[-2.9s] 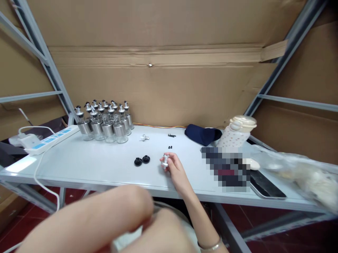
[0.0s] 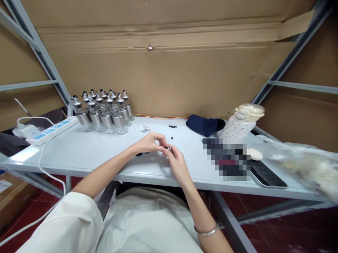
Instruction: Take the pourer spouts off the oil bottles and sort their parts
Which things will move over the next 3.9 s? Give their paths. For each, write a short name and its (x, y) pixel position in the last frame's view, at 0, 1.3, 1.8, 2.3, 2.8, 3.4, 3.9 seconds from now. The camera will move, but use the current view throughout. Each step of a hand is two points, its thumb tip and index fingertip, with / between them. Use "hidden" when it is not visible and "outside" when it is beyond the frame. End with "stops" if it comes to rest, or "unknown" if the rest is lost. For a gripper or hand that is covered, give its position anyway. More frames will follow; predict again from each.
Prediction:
left hand: (168, 152)/(165, 149) (169, 155)/(165, 152) (168, 151)/(165, 149) (166, 141)/(168, 139) (166, 138)/(168, 139) (165, 138)/(166, 141) (166, 138)/(160, 145)
right hand: (164, 149)/(161, 147) (165, 150)/(166, 154) (169, 146)/(164, 150) (167, 148)/(167, 144) (173, 145)/(169, 144) (172, 147)/(172, 143) (167, 152)/(174, 144)

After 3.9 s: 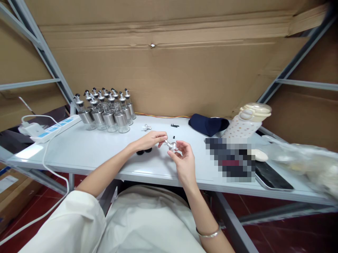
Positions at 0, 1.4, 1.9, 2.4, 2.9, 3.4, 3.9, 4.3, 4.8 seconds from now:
round black pourer cap: (148, 150) (158, 142) (163, 142) (163, 140) (164, 142) (164, 143) (165, 146) (167, 145) (168, 146)
left hand: (168, 138)/(162, 145) (155, 146)/(159, 142) (162, 148)/(162, 140) (162, 146)/(164, 139) (162, 145)/(166, 139) (162, 146)/(166, 142) (163, 149)/(166, 144) (168, 150)/(161, 143) (167, 147)/(164, 144)
right hand: (169, 151)/(176, 143) (169, 148)/(170, 150) (175, 146)/(175, 148) (169, 149)/(172, 147) (169, 148)/(170, 149) (168, 149)/(170, 151) (167, 149)/(169, 152) (172, 146)/(172, 144) (172, 146)/(169, 143)

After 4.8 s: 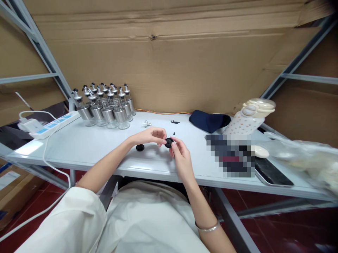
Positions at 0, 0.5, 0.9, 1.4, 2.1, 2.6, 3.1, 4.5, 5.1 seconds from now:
left hand: (167, 143)/(164, 140) (167, 144)/(167, 141) (166, 145)/(164, 142) (164, 149)/(163, 143) (164, 151)/(165, 144) (166, 148)/(163, 141) (166, 147)/(164, 141) (166, 137)/(165, 135) (168, 138)/(169, 132)
right hand: (172, 142)/(169, 140) (168, 144)/(168, 142) (167, 145)/(166, 143) (165, 148)/(167, 147) (164, 150)/(168, 150) (164, 148)/(169, 145) (163, 148)/(168, 145) (175, 140)/(170, 142) (169, 144)/(172, 140)

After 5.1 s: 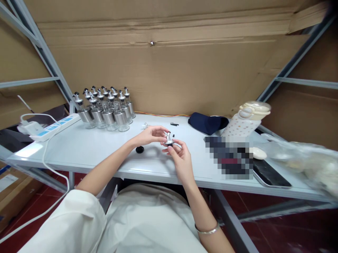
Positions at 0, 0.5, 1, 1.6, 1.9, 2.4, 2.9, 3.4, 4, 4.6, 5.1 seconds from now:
silver pourer spout: (169, 140) (168, 142) (170, 141) (170, 143) (177, 140) (172, 145) (171, 152) stops
round black pourer cap: (169, 145) (170, 146) (170, 146) (170, 147) (177, 145) (172, 150) hidden hidden hidden hidden hidden
black pourer lever: (173, 124) (173, 124) (173, 124) (173, 123) (169, 127) (163, 144) (166, 148) (168, 147) stops
left hand: (167, 140)/(169, 134) (167, 140)/(164, 136) (167, 131)/(167, 132) (171, 124)/(172, 123) (165, 126)/(165, 126) (165, 139)/(161, 143) (168, 142)/(163, 146) (169, 143)/(163, 146) (169, 143)/(165, 146) (169, 142)/(163, 145) (171, 143)/(166, 147)
right hand: (169, 146)/(172, 142) (170, 146)/(170, 141) (169, 146)/(172, 142) (168, 148)/(173, 144) (174, 146)/(179, 141) (170, 150)/(175, 146) (161, 150)/(169, 151) (161, 149)/(168, 152) (162, 147)/(166, 152) (163, 147)/(167, 154) (164, 148)/(168, 155)

